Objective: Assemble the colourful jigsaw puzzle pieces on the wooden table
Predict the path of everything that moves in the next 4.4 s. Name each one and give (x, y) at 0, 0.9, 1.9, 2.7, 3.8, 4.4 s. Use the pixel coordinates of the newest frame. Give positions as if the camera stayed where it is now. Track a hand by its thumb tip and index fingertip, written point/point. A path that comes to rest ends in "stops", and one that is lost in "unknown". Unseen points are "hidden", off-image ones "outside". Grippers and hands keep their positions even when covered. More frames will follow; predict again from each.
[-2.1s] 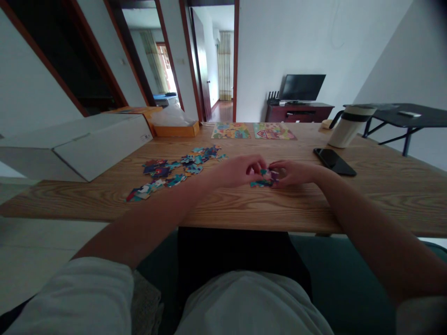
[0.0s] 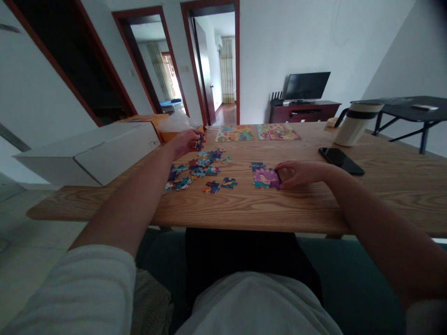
dark blue and teal puzzle piece: hidden hidden (198, 151) (201, 145) (244, 174) (246, 172)
dark multicoloured puzzle piece: (199, 141) (197, 156) hidden hidden hidden hidden
left hand: (199, 141)/(202, 137) (206, 159)/(200, 159) (198, 153)/(197, 150) (201, 146)/(197, 141) (247, 172)/(253, 172) (244, 178)/(250, 165)

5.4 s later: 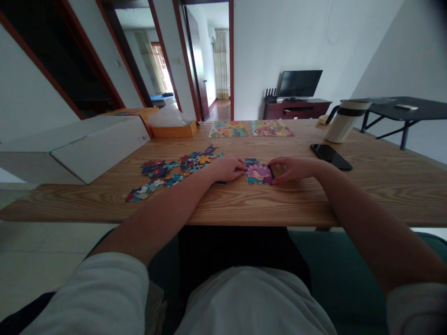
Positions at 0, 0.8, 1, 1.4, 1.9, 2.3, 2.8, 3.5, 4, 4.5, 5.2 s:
light turquoise puzzle piece: hidden hidden hidden hidden hidden hidden hidden hidden hidden (203, 144) (221, 152)
left hand: (242, 172)/(249, 172) (240, 170)/(246, 164) (238, 170)/(243, 167) (239, 173)/(244, 170) (218, 158)/(217, 153) (206, 162)/(208, 155) (208, 164)/(209, 155) (204, 155)/(202, 150) (199, 156)/(197, 147) (208, 151)/(205, 152) (220, 156)/(219, 157)
right hand: (271, 184)/(265, 168) (271, 174)/(267, 167) (272, 170)/(268, 164) stops

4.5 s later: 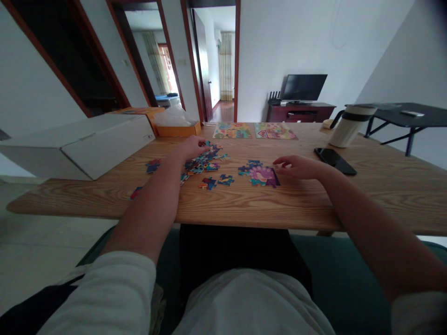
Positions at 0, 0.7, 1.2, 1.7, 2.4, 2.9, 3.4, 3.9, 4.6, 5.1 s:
light turquoise puzzle piece: (207, 144) (225, 153) (226, 167) stops
teal, white and pink puzzle piece: hidden hidden hidden hidden hidden hidden hidden hidden (151, 183) (164, 168)
left hand: (212, 151)/(209, 152) (224, 156)/(223, 157) (213, 151)/(215, 147) (151, 173)/(153, 167) (154, 159)/(152, 155) unknown

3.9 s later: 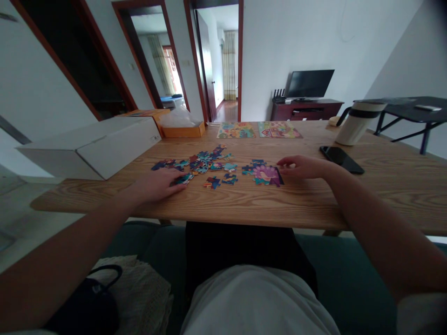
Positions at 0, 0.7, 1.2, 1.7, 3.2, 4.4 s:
teal, white and pink puzzle piece: hidden (158, 182) (170, 167) (266, 187) (266, 187) (263, 178)
left hand: (187, 184)/(187, 177) (168, 186)/(168, 179) (173, 178)/(171, 161) (264, 197)/(267, 182) (264, 197)/(256, 187) (257, 179)/(261, 176)

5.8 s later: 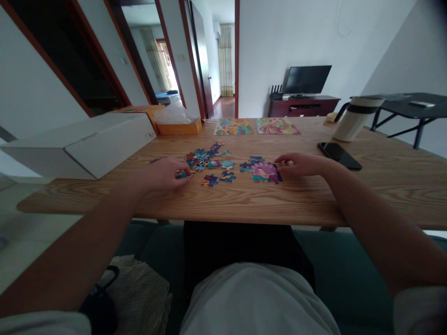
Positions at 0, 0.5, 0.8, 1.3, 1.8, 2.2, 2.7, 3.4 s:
light turquoise puzzle piece: (228, 164) (228, 164) (228, 164) (232, 159) (253, 178) (249, 178) (246, 175) (247, 175)
left hand: (188, 179)/(189, 179) (218, 180)/(220, 169) (224, 170)/(228, 158) (231, 163)/(238, 153) (255, 174)/(260, 169) (250, 174)/(252, 170) (249, 181)/(250, 176) (250, 181)/(250, 176)

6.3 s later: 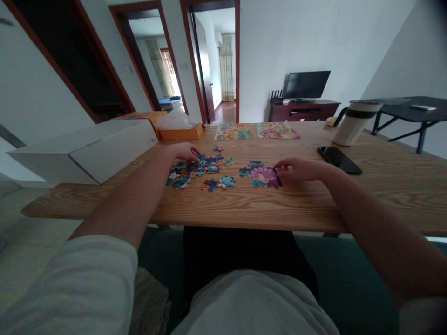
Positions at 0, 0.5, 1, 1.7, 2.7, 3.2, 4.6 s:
reddish-brown puzzle piece: hidden hidden (187, 159) (196, 150) (233, 154) (230, 154) (177, 133)
left hand: (199, 164)/(201, 157) (191, 164)/(194, 158) (191, 164)/(192, 160) (202, 147)/(200, 149) (232, 160)/(234, 146) (228, 155)/(228, 150) (173, 130)/(174, 126)
right hand: (277, 175)/(273, 173) (277, 175)/(273, 172) (277, 175)/(273, 172) (277, 175)/(273, 172) (277, 175)/(273, 173) (277, 174)/(272, 172) (270, 189)/(261, 171)

